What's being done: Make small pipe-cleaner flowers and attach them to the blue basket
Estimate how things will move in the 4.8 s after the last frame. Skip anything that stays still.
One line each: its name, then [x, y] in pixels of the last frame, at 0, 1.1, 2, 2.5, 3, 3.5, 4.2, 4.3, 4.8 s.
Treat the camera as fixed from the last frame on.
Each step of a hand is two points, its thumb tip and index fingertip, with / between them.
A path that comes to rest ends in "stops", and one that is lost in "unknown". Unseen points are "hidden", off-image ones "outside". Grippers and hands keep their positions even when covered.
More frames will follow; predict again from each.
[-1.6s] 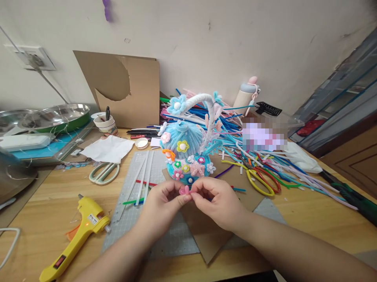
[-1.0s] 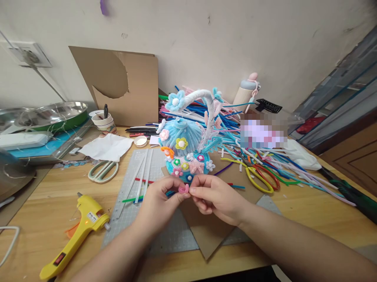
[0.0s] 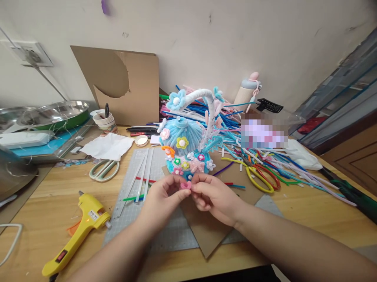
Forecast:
pink pipe-cleaner flower: [186, 186] [186, 191] [188, 189] [189, 193] [185, 187] [190, 195] [187, 195] [186, 195] [187, 190]
left hand: [190, 189]/[187, 189] [194, 196]/[185, 198] [190, 189]/[191, 194] [193, 194]/[191, 199] [193, 189]/[189, 191] [196, 199]/[194, 200] [193, 193]/[189, 197] [193, 193]/[189, 198] [192, 189]/[186, 192]
right hand: [190, 186]/[195, 191] [191, 195]/[194, 201] [191, 188]/[189, 194] [193, 194]/[188, 201] [190, 190]/[190, 198] [191, 185]/[191, 188] [192, 194]/[191, 201] [193, 194]/[191, 202] [188, 187]/[191, 190]

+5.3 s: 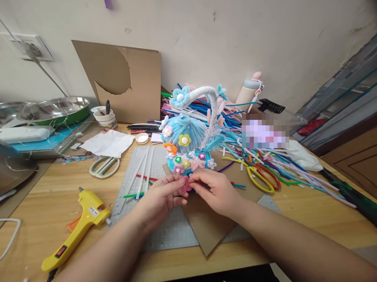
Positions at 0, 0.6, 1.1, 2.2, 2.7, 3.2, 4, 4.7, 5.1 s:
pink pipe-cleaner flower: [186, 186] [189, 194] [193, 194] [179, 177] [177, 176] [190, 194] [187, 186] [188, 189] [188, 189]
left hand: [188, 181]/[188, 182] [192, 188]/[188, 189] [197, 194]/[191, 194] [180, 177]/[171, 180] [182, 177]/[177, 176] [183, 195]/[191, 201] [197, 189]/[191, 191] [192, 185]/[193, 188] [192, 185]/[190, 189]
right hand: [192, 184]/[188, 189] [193, 192]/[190, 197] [192, 193]/[197, 194] unknown

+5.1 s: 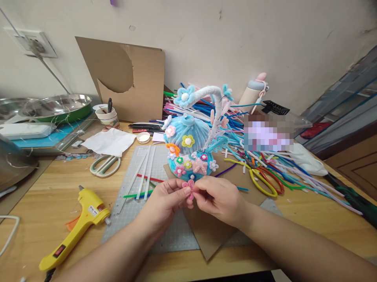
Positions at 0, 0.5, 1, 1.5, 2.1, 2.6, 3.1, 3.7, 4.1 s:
right hand: [196, 193]/[193, 198] [192, 194]/[195, 194] [194, 196]/[196, 196] [191, 187]/[193, 190] [196, 191]/[194, 195] [194, 186]/[196, 189] [195, 192]/[190, 194] [196, 195]/[195, 197] [195, 194]/[193, 193]

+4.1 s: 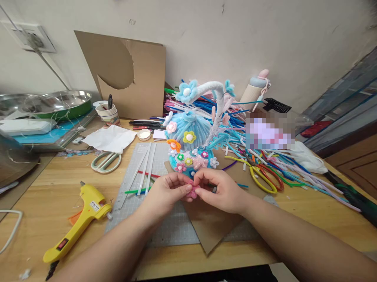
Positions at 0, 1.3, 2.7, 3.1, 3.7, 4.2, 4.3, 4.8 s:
left hand: [198, 186]/[194, 186] [195, 187]/[197, 187] [201, 189]/[192, 186] [198, 189]/[194, 188] [198, 191]/[194, 191] [197, 189]/[194, 189] [197, 191]/[195, 191] [199, 194]/[195, 194]
right hand: [195, 189]/[194, 189] [198, 188]/[195, 188] [193, 187]/[198, 192] [196, 187]/[197, 193] [196, 187]/[201, 192] [199, 192]/[196, 190] [199, 194]/[197, 192] [199, 196]/[200, 195]

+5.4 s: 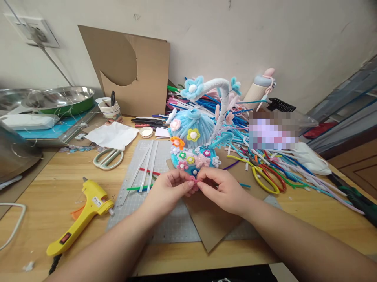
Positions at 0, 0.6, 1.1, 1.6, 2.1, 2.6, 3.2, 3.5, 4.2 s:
pink pipe-cleaner flower: [194, 185] [196, 187] [196, 188] [196, 190] [193, 178] [195, 184] [196, 178] [195, 181] [196, 176]
left hand: [198, 182]/[195, 183] [202, 187]/[197, 188] [199, 185]/[195, 186] [201, 187]/[196, 188] [195, 182]/[189, 179] [189, 183]/[193, 187] [197, 181]/[191, 183] stops
right hand: [198, 184]/[200, 190] [199, 185]/[202, 195] [200, 191]/[198, 192] [201, 190]/[199, 194] [194, 181]/[197, 187] [195, 176]/[196, 188] [193, 182]/[193, 181] [191, 185]/[193, 189] [193, 178]/[195, 182]

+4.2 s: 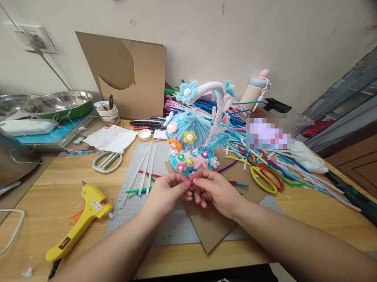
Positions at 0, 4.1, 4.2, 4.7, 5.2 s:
pink pipe-cleaner flower: [194, 178] [194, 183] [195, 183] [189, 184] [189, 189]
left hand: [195, 181]/[191, 186] [190, 181]/[185, 175] [195, 182]/[189, 183] [192, 182]/[187, 185] [196, 192]/[187, 193]
right hand: [191, 179]/[193, 183] [190, 188]/[194, 190] [190, 188]/[195, 191] [188, 185]/[192, 193] [190, 193]/[192, 199]

